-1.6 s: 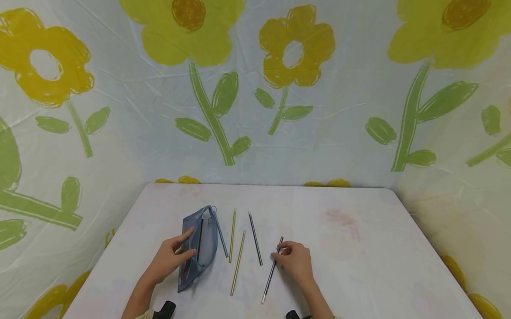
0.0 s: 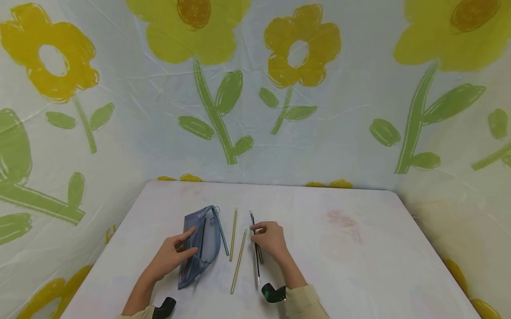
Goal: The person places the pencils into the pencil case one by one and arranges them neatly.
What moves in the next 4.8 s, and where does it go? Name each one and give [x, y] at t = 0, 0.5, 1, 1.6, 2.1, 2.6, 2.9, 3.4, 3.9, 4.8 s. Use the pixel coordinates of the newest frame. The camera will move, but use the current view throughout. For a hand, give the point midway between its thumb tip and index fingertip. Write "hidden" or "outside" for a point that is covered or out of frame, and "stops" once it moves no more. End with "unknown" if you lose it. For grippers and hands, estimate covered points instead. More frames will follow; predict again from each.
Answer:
dark blue pencil: [256, 253] [230, 230] [218, 229] [214, 240] [215, 240] [215, 244] [213, 245] [206, 243] hidden hidden
right hand: [260, 234] [237, 214] [228, 214] [222, 223] [226, 224] [227, 230] [223, 231] [248, 224] [262, 234] [266, 237]

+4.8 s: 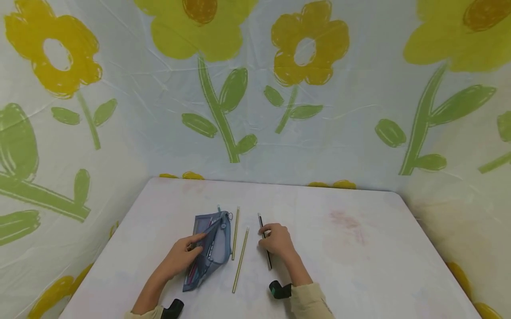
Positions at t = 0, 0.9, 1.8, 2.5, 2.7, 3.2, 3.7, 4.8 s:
black pencil: [265, 242] [240, 235] [219, 237] [216, 237] [214, 238] hidden hidden hidden
yellow pencil: [240, 261] [240, 261] [240, 261] [240, 261] [240, 261] [241, 261] [248, 261] [234, 240]
right hand: [269, 237] [246, 229] [227, 237] [229, 239] [246, 236] [252, 244] [253, 242] [240, 223]

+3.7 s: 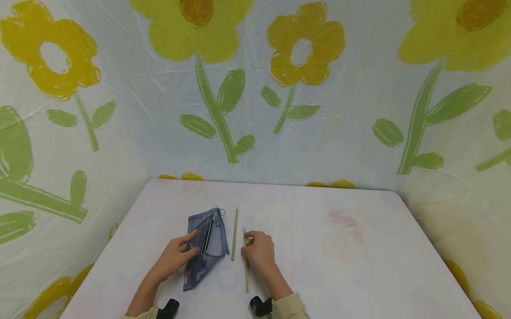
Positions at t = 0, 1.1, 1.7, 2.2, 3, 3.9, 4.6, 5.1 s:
yellow pencil: [246, 261] [231, 239] [222, 229] [217, 234] [210, 236] [219, 240] [209, 237] [206, 237]
right hand: [252, 242] [238, 223] [232, 212] [225, 223] [219, 230] [230, 229] [222, 229] [244, 226]

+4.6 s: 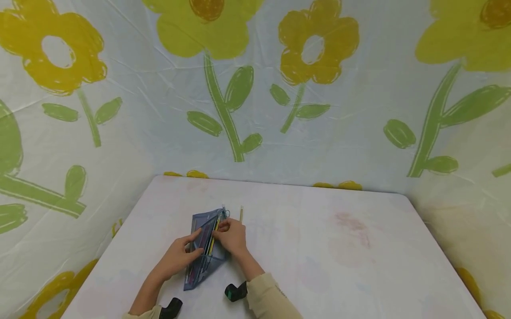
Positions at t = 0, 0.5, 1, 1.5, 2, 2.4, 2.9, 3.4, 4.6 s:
yellow pencil: [214, 236] [211, 236] [203, 236] stops
yellow pencil: [241, 216] [240, 234] [240, 234] [242, 235] [236, 233] [223, 229] [216, 230] [211, 236] [210, 234]
left hand: [211, 239] [207, 238] [199, 236] stops
right hand: [226, 229] [249, 226] [247, 228] [248, 229] [242, 227] [232, 222] [225, 224] [217, 237] [217, 239]

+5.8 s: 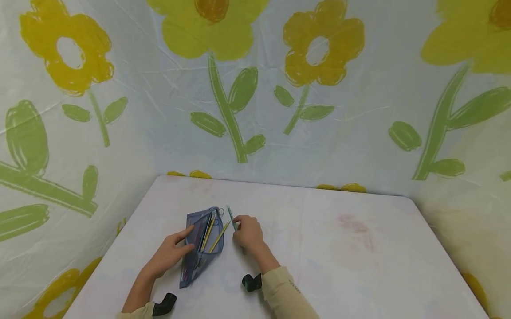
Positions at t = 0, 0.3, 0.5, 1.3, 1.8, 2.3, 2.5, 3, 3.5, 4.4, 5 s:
yellow pencil: [219, 237] [220, 235] [222, 233] [223, 235] [224, 236] [227, 229] [230, 221] [232, 219] [225, 230] [220, 236] [217, 237]
teal pencil: [236, 229] [239, 232] [238, 230] [253, 230] [252, 249] [252, 249] [252, 249] [252, 249] [252, 249] [252, 249] [253, 231]
left hand: [202, 235] [203, 234] [204, 234] [207, 234] [207, 234] [209, 235] [210, 235] [211, 235] [212, 236] [216, 236] [218, 235]
right hand: [243, 228] [244, 229] [245, 227] [258, 227] [239, 226] [243, 213] [247, 201] [248, 196] [238, 210] [231, 223] [259, 225]

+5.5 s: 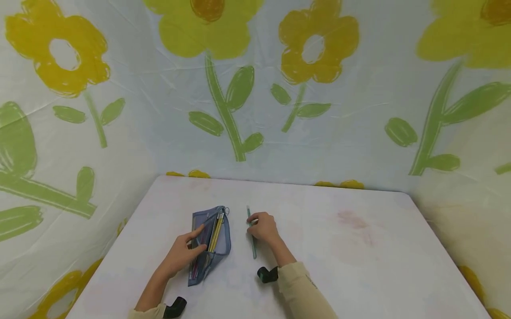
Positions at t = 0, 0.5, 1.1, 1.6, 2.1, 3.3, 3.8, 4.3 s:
blue mesh pencil case: [209, 243] [209, 243] [209, 244] [208, 244] [208, 245] [215, 220] [275, 235] [276, 236]
teal pencil: [252, 232] [238, 227] [227, 219] [221, 232] [218, 231] hidden hidden hidden
left hand: [214, 235] [214, 236] [214, 236] [214, 236] [214, 236] [217, 212] [297, 225] [300, 233]
right hand: [257, 225] [244, 219] [233, 222] [228, 232] [225, 237] [291, 230] [322, 242] [333, 248]

